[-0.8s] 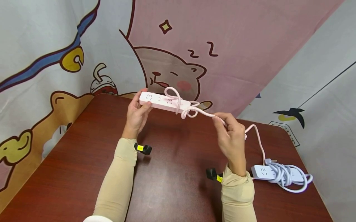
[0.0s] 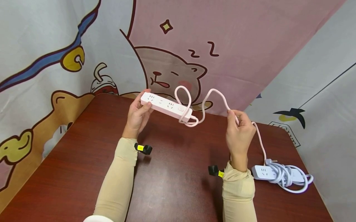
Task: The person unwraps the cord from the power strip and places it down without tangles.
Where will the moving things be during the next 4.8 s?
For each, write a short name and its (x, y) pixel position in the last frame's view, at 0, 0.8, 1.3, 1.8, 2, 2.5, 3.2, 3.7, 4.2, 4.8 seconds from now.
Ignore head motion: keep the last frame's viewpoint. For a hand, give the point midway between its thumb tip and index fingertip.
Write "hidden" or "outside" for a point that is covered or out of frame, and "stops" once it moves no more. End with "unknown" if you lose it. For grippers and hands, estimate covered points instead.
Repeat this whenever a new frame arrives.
pink power strip with cord: (166, 107) (164, 103) (162, 100) (162, 100) (162, 100) (163, 101) (163, 102) (163, 105) (162, 104) (158, 99)
left hand: (155, 96) (151, 93) (149, 93) (150, 93) (150, 93) (150, 93) (151, 93) (152, 93) (150, 92) (146, 92)
right hand: (234, 111) (215, 124) (203, 136) (202, 134) (201, 128) (194, 123) (199, 119) (206, 116) (206, 118) (200, 126)

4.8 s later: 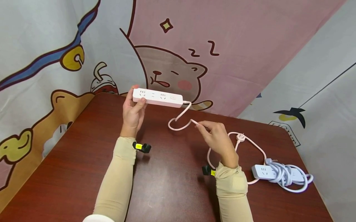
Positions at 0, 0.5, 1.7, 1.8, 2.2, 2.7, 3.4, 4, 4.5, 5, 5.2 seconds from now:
pink power strip with cord: (158, 98) (151, 97) (144, 114) (144, 114) (146, 117) (147, 117) stops
pale blue power strip with cord: (279, 174) (279, 174) (279, 174) (279, 174) (279, 174) (279, 174) (279, 174) (279, 174) (281, 170) (281, 168) (282, 163)
left hand: (146, 91) (140, 93) (136, 116) (137, 116) (140, 119) (142, 120) (193, 106) (262, 163) (266, 172) (267, 172) (267, 164)
right hand: (201, 126) (200, 132) (205, 155) (204, 152) (202, 140) (204, 134) (257, 134) (313, 165) (309, 169) (310, 169) (313, 163)

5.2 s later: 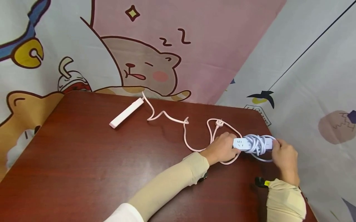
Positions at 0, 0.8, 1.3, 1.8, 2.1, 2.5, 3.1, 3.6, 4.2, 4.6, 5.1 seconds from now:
pale blue power strip with cord: (254, 144) (222, 108) (173, 102) (155, 101) (157, 104) (159, 104) (152, 96) (151, 91) (150, 92) (152, 94) (156, 100)
left hand: (242, 147) (216, 108) (173, 97) (151, 97) (151, 100) (152, 99) (144, 92) (142, 90) (142, 91) (145, 92) (148, 95)
right hand: (281, 141) (261, 102) (217, 97) (201, 95) (204, 99) (206, 102) (197, 109) (194, 115) (196, 112) (204, 103) (214, 99)

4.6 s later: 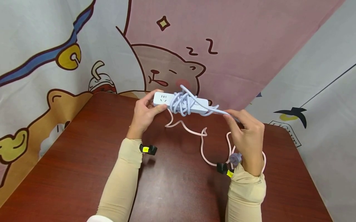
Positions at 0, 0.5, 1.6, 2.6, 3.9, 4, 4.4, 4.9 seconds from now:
pale blue power strip with cord: (181, 103) (184, 109) (172, 94) (172, 94) (176, 97) (175, 97) (173, 100) (176, 106)
left hand: (169, 98) (172, 102) (156, 92) (157, 92) (162, 94) (162, 94) (160, 95) (163, 98)
right hand: (229, 114) (239, 111) (239, 129) (228, 127) (195, 109) (197, 108) (207, 104) (221, 104)

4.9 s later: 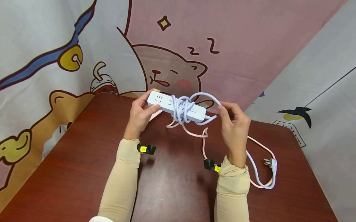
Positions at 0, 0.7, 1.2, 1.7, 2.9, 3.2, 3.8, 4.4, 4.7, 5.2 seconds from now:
pale blue power strip with cord: (177, 107) (174, 103) (171, 98) (170, 97) (171, 96) (172, 98) (175, 105) (173, 105) (170, 102) (167, 97)
left hand: (164, 98) (161, 95) (157, 93) (155, 93) (157, 93) (159, 94) (164, 98) (160, 95) (155, 93) (151, 90)
right hand: (223, 104) (220, 108) (216, 112) (212, 117) (207, 119) (212, 115) (226, 107) (230, 109) (227, 113) (222, 122)

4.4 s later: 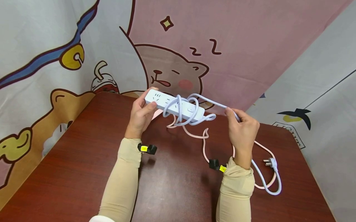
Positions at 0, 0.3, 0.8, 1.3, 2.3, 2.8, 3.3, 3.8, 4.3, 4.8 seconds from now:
pale blue power strip with cord: (175, 105) (172, 102) (169, 97) (164, 92) (171, 94) (173, 95) (174, 96) (174, 97) (171, 99) (172, 103)
left hand: (162, 95) (157, 93) (153, 90) (149, 89) (158, 90) (160, 92) stops
right hand: (232, 109) (228, 114) (223, 123) (224, 140) (213, 117) (190, 112) (194, 113) (202, 108) (210, 105) (217, 107)

